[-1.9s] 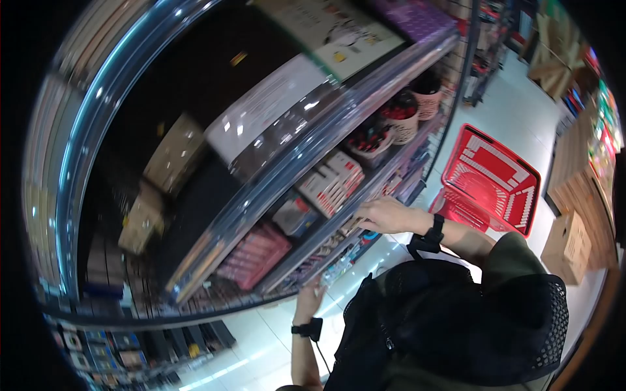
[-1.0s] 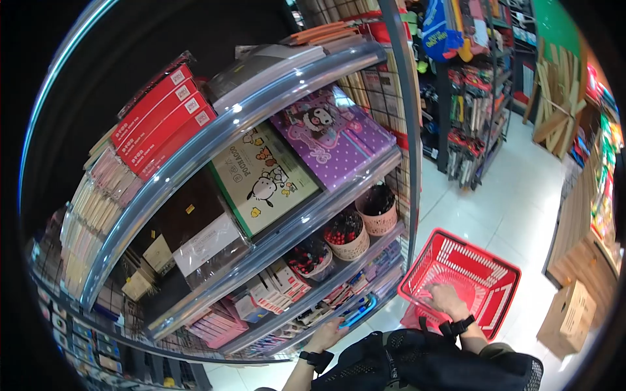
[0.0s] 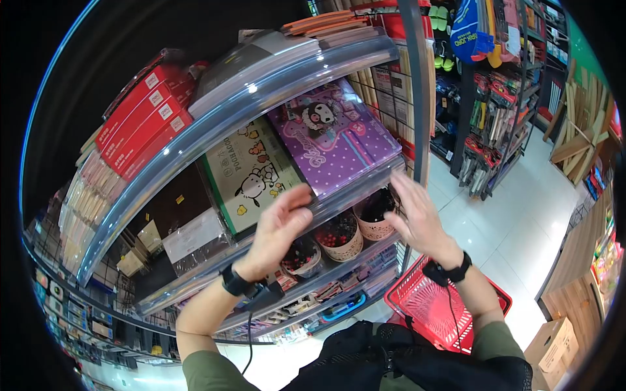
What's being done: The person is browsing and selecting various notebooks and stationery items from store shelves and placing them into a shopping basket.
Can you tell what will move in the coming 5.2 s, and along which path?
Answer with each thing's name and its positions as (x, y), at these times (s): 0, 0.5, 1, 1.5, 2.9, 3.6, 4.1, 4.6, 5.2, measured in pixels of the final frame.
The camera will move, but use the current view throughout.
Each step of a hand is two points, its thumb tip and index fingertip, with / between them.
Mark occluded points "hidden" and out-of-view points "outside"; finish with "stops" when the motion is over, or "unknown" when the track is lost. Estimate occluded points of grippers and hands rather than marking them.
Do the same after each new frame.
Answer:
purple polka-dot sketchbook: (331, 137) (326, 138) (302, 144) (379, 217) (443, 296) (432, 303) stops
purple gingham sketchbook: hidden hidden (317, 134) (317, 134) (317, 134) (317, 134) (317, 134) (318, 134) (337, 191)
left hand: (310, 212)/(307, 186) (297, 184)/(300, 170) (288, 172)/(305, 171) (377, 257)/(375, 245) (366, 295)/(370, 292) (336, 244)/(339, 231) (286, 175)/(284, 164) (282, 150)/(283, 152) (332, 229)/(332, 221)
right hand: (388, 212)/(397, 175) (361, 167)/(381, 137) (364, 168)/(374, 142) (424, 237)/(414, 229) (456, 310)/(455, 314) (436, 260)/(436, 254) (354, 167)/(371, 144) (341, 178)/(350, 157) (381, 216)/(371, 206)

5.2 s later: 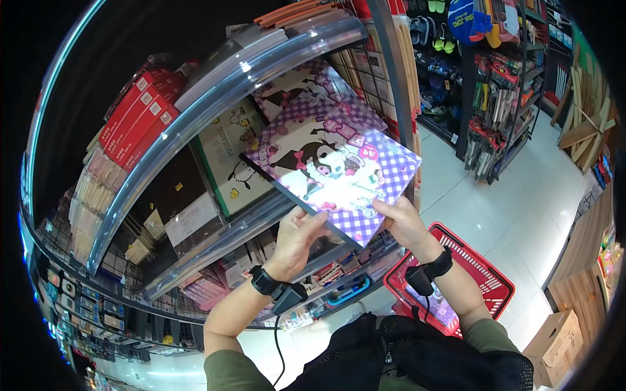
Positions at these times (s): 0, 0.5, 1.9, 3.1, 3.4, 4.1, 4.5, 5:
purple gingham sketchbook: (335, 172) (415, 240) (419, 277) (419, 277) (419, 277) (419, 277) (419, 277) hidden
purple gingham sketchbook: (298, 88) (298, 88) (298, 88) (271, 119) (266, 123) (306, 174) (369, 189) (402, 193)
left hand: (324, 211)/(325, 203) (357, 227)/(361, 224) (333, 249)/(338, 245) (256, 142)/(258, 136) (256, 137)/(263, 138) (309, 212)/(311, 206) (329, 216)/(337, 215) (354, 230)/(365, 239)
right hand: (377, 197)/(368, 187) (448, 276)/(442, 265) (432, 255)/(434, 251) (323, 131)/(331, 114) (319, 133)/(326, 114) (369, 199)/(361, 193) (430, 243)/(425, 235) (439, 267)/(434, 264)

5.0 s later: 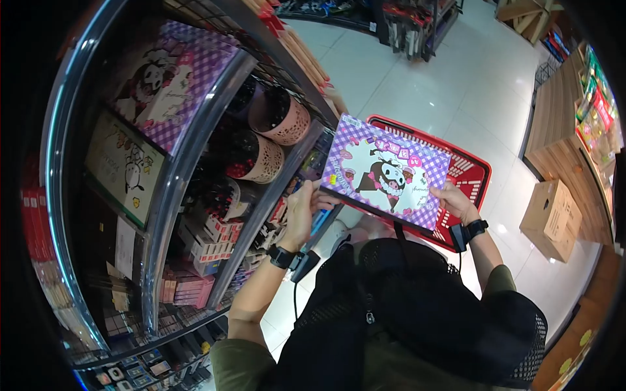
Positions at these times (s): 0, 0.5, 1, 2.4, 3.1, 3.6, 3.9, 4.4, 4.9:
purple gingham sketchbook: (385, 172) (416, 185) (374, 251) stops
purple gingham sketchbook: (168, 86) (168, 86) (168, 86) (147, 147) (309, 162) (354, 161) (366, 164) (377, 175) (414, 190)
left hand: (308, 178)/(328, 180) (305, 207)/(317, 207) (283, 210)/(290, 202) (168, 190)/(173, 172) (227, 207)/(235, 193) (250, 189)/(289, 184) (279, 185)/(305, 184) (309, 184)/(326, 187) (304, 208)/(311, 204)
right hand: (432, 186)/(425, 180) (435, 195)/(439, 199) (408, 172)/(407, 172) (226, 135)/(226, 143) (381, 179)/(371, 166) (413, 186)/(405, 173) (420, 187)/(413, 178) (423, 185)/(418, 180) (432, 197)/(434, 199)

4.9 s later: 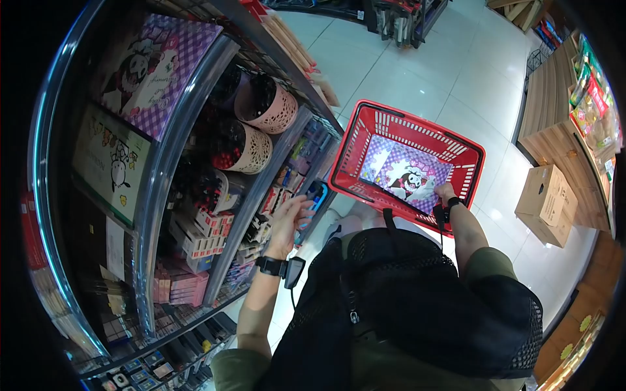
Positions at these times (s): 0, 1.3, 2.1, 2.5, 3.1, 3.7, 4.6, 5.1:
purple gingham sketchbook: (412, 179) (384, 203) (384, 203) (384, 203) (384, 203) (384, 203) hidden hidden
purple gingham sketchbook: (152, 73) (152, 73) (131, 90) (191, 120) (286, 135) (310, 144) (344, 154) (389, 166)
left hand: (298, 200)/(305, 195) (117, 158)/(122, 141) (109, 175)/(119, 157) (219, 192)/(225, 177) (254, 185)/(247, 165) (285, 179)/(283, 159) (280, 169)/(304, 173) (275, 187)/(294, 188)
right hand: (431, 186)/(432, 188) (168, 73)/(180, 36) (179, 93)/(196, 88) (250, 106)/(241, 99) (391, 86)/(372, 90) (397, 147)/(387, 143) (405, 168)/(415, 173) (427, 177)/(431, 180)

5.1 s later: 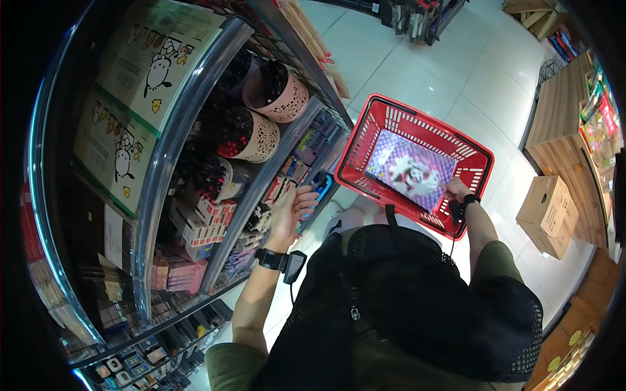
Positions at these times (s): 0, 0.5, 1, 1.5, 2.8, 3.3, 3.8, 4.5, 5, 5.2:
purple gingham sketchbook: (411, 171) (388, 182) (388, 182) (388, 182) (388, 182) (388, 182) (388, 182) (388, 182) (388, 182) hidden
bunch of green Pochacco sketchbooks: (156, 61) (156, 61) (156, 61) (142, 66) (124, 125) (273, 94) (325, 128) (386, 154) (410, 173) (397, 164)
left hand: (292, 184)/(311, 186) (274, 202)/(286, 201) (131, 161)/(134, 143) (113, 129)/(118, 117) (162, 175)/(158, 159) (270, 180)/(268, 161) (332, 172)/(332, 151) (338, 171)/(334, 151) (288, 202)/(289, 195) (284, 207)/(288, 202)
right hand: (440, 182)/(444, 185) (422, 178)/(423, 183) (197, 81)/(180, 64) (176, 46)/(180, 25) (230, 93)/(229, 78) (363, 131)/(355, 128) (405, 147)/(398, 129) (430, 164)/(419, 151) (430, 182)/(430, 178) (423, 179)/(422, 182)

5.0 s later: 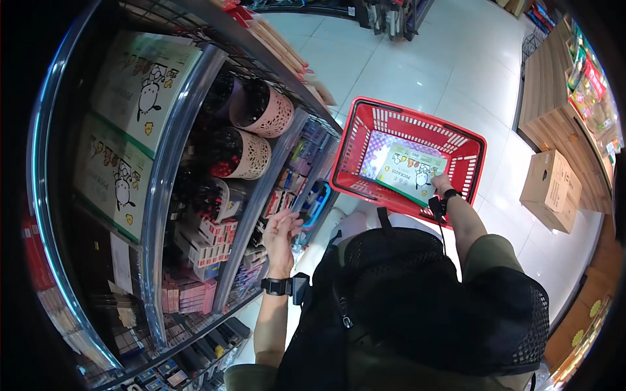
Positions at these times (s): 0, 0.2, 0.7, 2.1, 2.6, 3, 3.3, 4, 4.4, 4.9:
bunch of green Pochacco sketchbooks: (409, 171) (395, 164) (292, 272) (292, 272) (292, 272) (292, 272) (292, 272) hidden hidden hidden
bunch of green Pochacco sketchbooks: (143, 88) (143, 88) (143, 88) (122, 118) (219, 121) (272, 114) (280, 114) (302, 126) (355, 136) (400, 170)
left hand: (287, 214)/(288, 207) (284, 220)/(287, 214) (166, 199)/(162, 184) (108, 176)/(112, 161) (231, 200)/(227, 182) (289, 206)/(290, 184) (301, 206)/(303, 186) (328, 222)/(325, 198) (310, 194)/(308, 174) (292, 219)/(289, 205)
right hand: (430, 177)/(430, 173) (423, 175)/(423, 178) (261, 118)/(252, 108) (179, 86)/(181, 53) (276, 135)/(270, 114) (344, 138)/(332, 120) (358, 137)/(345, 117) (378, 149)/(361, 129) (410, 150)/(400, 138) (430, 178)/(430, 176)

